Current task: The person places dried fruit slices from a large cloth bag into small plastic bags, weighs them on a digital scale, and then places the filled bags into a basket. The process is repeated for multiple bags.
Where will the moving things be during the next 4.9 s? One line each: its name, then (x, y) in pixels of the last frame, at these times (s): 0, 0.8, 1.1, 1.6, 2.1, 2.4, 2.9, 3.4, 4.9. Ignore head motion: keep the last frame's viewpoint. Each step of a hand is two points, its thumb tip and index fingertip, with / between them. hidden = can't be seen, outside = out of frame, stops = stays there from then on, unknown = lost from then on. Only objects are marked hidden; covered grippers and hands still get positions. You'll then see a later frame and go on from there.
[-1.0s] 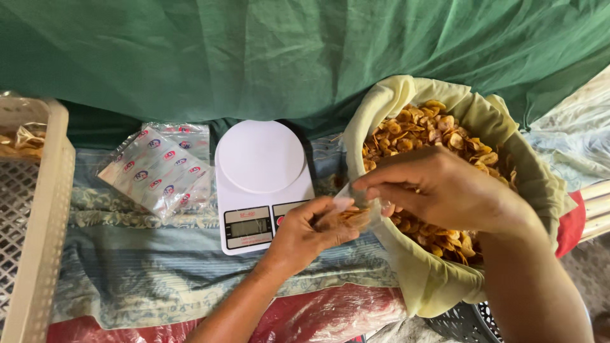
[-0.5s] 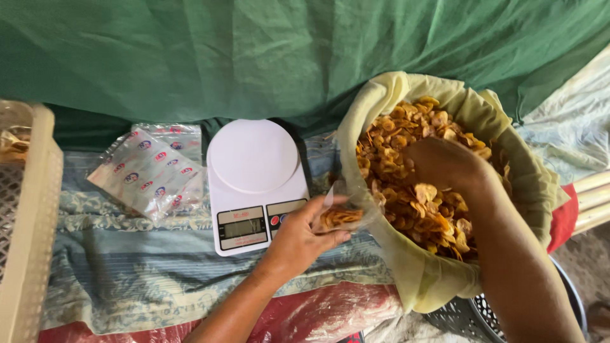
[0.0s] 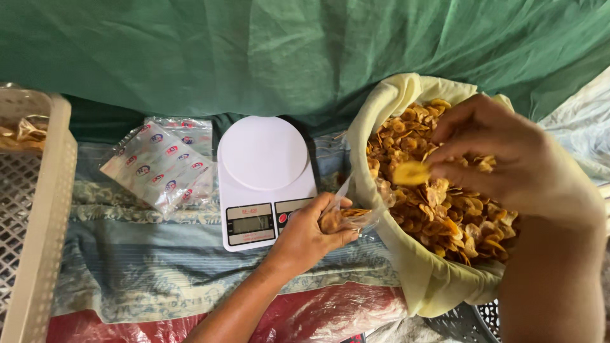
small clear plastic bag of fruit slices: (349, 213) (338, 218) (349, 211) (352, 208) (350, 209) (348, 214) (348, 210) (344, 187) (263, 151)
yellow dried fruit slice: (411, 173) (331, 224) (332, 214) (333, 213) (332, 214) (335, 214) hidden hidden hidden
orange dried fruit slice: hidden hidden hidden hidden (406, 160) (361, 212) hidden hidden hidden
left hand: (357, 236)/(348, 206) (360, 239)/(352, 208) (358, 232)/(355, 207) (358, 235)/(352, 203) (352, 239)/(350, 204) (355, 239)/(352, 202) (341, 209)/(352, 199) (342, 213)/(319, 174) (368, 287)/(371, 277)
right hand: (433, 176)/(432, 159) (347, 230)/(337, 223) (409, 165)/(401, 155) (403, 181)/(407, 167) (427, 169)/(420, 152) (373, 218)/(361, 213) (375, 197)/(368, 185) (374, 177)/(371, 166) (308, 141)/(313, 119)

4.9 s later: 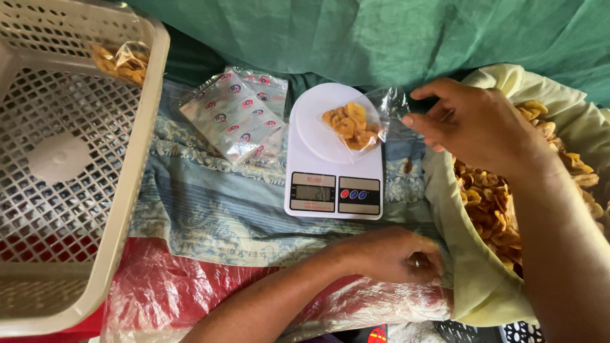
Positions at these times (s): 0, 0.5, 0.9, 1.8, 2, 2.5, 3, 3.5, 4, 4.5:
small clear plastic bag of fruit slices: (356, 124) (355, 125) (332, 127) (344, 134) (355, 132) (362, 130) (360, 130) (355, 130) (356, 136) (362, 143)
pinch of dried fruit slices: hidden hidden hidden hidden hidden hidden hidden hidden (449, 171) (373, 151)
left hand: (433, 284)/(436, 274) (435, 282)/(436, 271) (439, 284)/(441, 273) (399, 185)/(413, 163) (387, 174)/(396, 151) (415, 164)/(416, 135) (382, 155)/(398, 126) (401, 169)/(411, 143) (373, 162)/(387, 159) (351, 153)/(373, 125)
right hand: (412, 122)/(418, 100) (400, 108)/(410, 107) (361, 107)/(364, 112) (392, 135)/(376, 121) (406, 144)/(393, 133) (491, 155)/(493, 138) (505, 147)/(495, 121) (500, 150)/(504, 135) (454, 183)/(443, 169) (387, 161)/(382, 145)

